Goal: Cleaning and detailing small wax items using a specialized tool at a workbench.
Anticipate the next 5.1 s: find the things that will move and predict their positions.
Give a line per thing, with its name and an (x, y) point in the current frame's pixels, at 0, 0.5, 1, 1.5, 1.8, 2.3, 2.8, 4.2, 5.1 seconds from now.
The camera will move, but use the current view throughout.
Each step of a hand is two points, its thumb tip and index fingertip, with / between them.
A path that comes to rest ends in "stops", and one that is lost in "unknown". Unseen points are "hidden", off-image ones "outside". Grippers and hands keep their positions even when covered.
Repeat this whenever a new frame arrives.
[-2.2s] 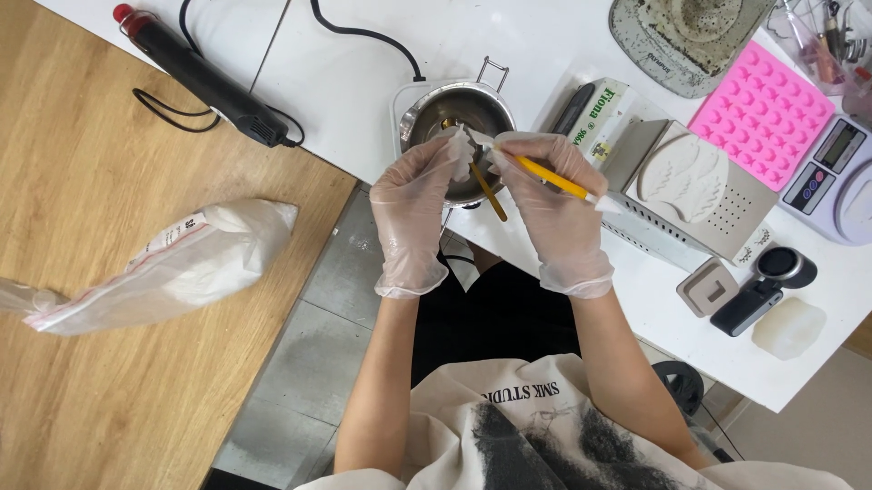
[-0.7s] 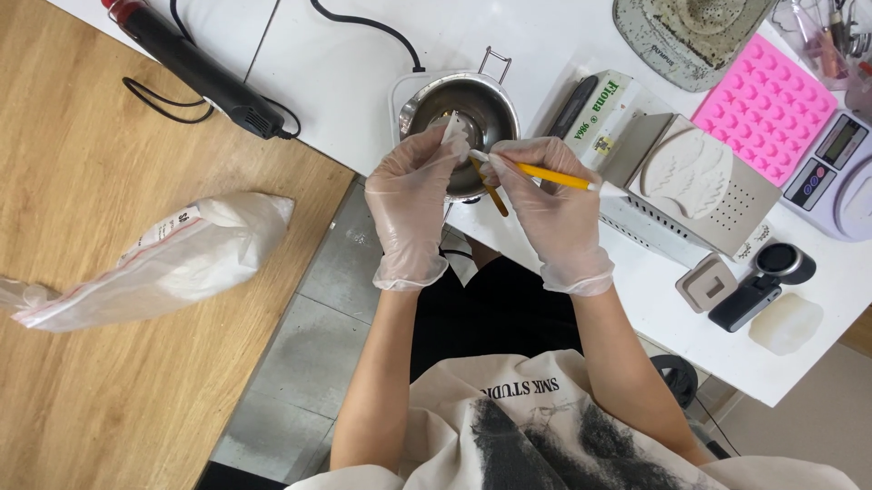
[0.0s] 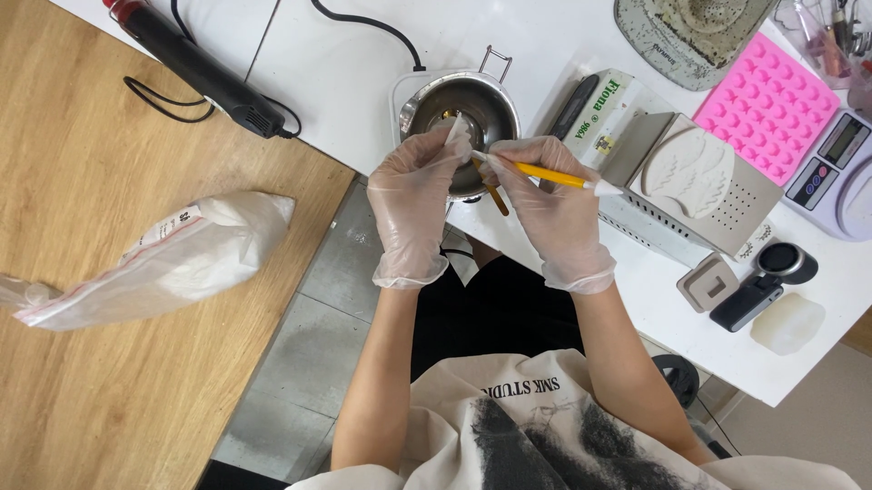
yellow sculpting tool with white tips: (548, 174) (547, 175) (553, 171) (557, 169) (560, 168) (572, 166) (579, 158) (578, 155) (585, 165)
small white wax wing: (458, 137) (458, 137) (459, 135) (461, 135) (461, 135) (462, 135) (462, 136) (465, 143) (472, 151)
left hand: (461, 144)/(454, 133) (461, 142)/(454, 132) (462, 140)/(453, 128) (466, 142)/(457, 131) (464, 143)/(457, 130) (467, 144)/(458, 127) (467, 139)/(460, 126) (467, 144)/(462, 138) (479, 158)/(470, 145)
right hand: (496, 165)/(502, 159) (491, 165)/(497, 159) (503, 156)/(506, 153) (508, 155)/(511, 155) (510, 151)/(514, 152) (521, 150)/(525, 154) (537, 134)/(542, 148) (534, 137)/(539, 148) (541, 155)/(545, 156)

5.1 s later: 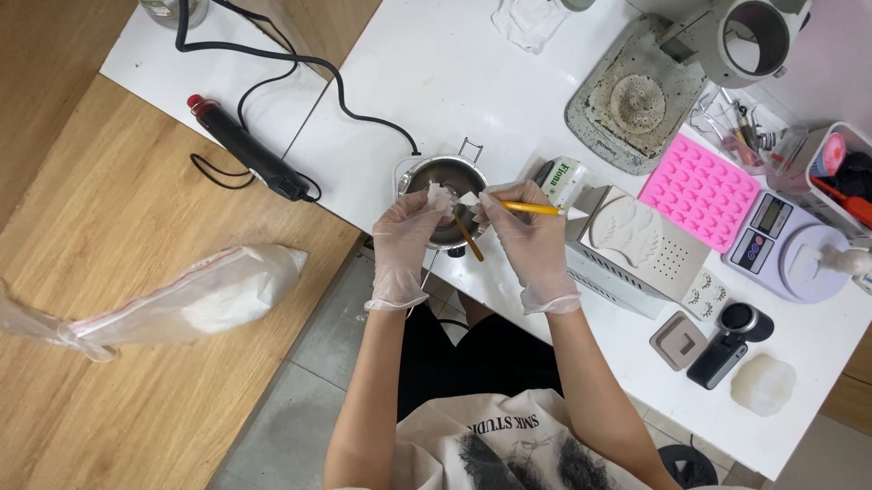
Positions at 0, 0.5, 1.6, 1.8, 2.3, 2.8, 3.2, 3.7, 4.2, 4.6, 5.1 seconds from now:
yellow sculpting tool with white tips: (523, 207) (506, 214) (506, 214) (510, 213) (501, 217) (497, 220) (497, 221) (501, 216) (504, 215) (498, 220) (493, 224)
right hand: (489, 199)/(492, 201) (470, 212)/(470, 207) (471, 205)/(473, 203) (475, 204)/(477, 202) (467, 209)/(469, 205) (463, 210)/(468, 208) (461, 212)/(468, 207) (467, 205)/(469, 204) (470, 202)/(473, 203) (461, 207)/(466, 205) (457, 209)/(462, 204)

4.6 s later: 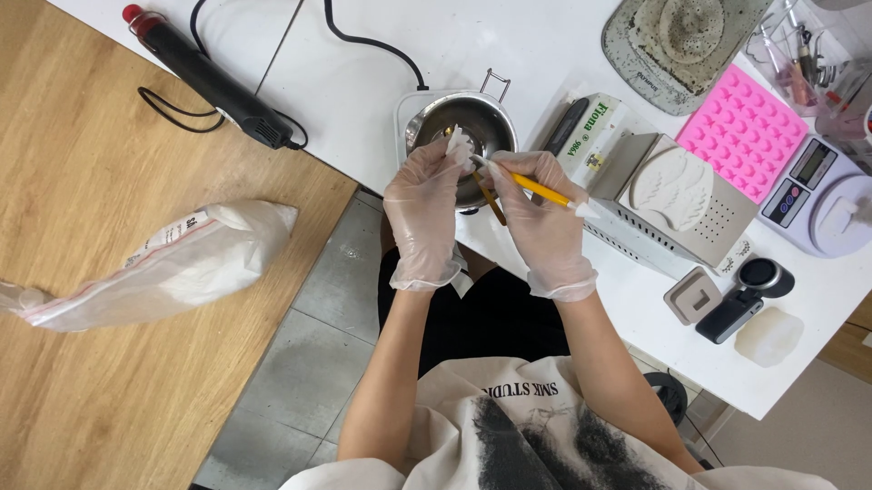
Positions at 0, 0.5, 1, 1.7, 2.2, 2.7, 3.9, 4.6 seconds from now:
yellow sculpting tool with white tips: (537, 186) (531, 191) (535, 184) (521, 195) (526, 187) (527, 188) (531, 186) (536, 179)

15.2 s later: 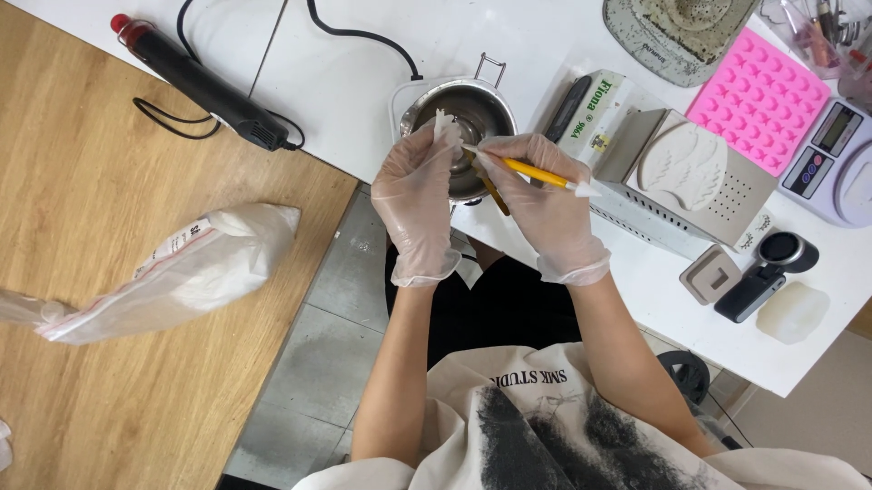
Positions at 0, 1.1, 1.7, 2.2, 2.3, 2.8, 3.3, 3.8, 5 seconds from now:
yellow sculpting tool with white tips: (531, 170) (497, 206) (476, 207) (501, 198) (498, 199) (498, 200) (502, 198) (504, 198) (515, 200)
right hand: (488, 158)/(490, 150) (472, 176)/(481, 169) (460, 190)/(465, 167) (470, 173)/(483, 164) (469, 177)/(477, 165) (468, 177)/(477, 169) (471, 174)/(482, 167) (474, 172)/(485, 164) (477, 168)/(490, 167)

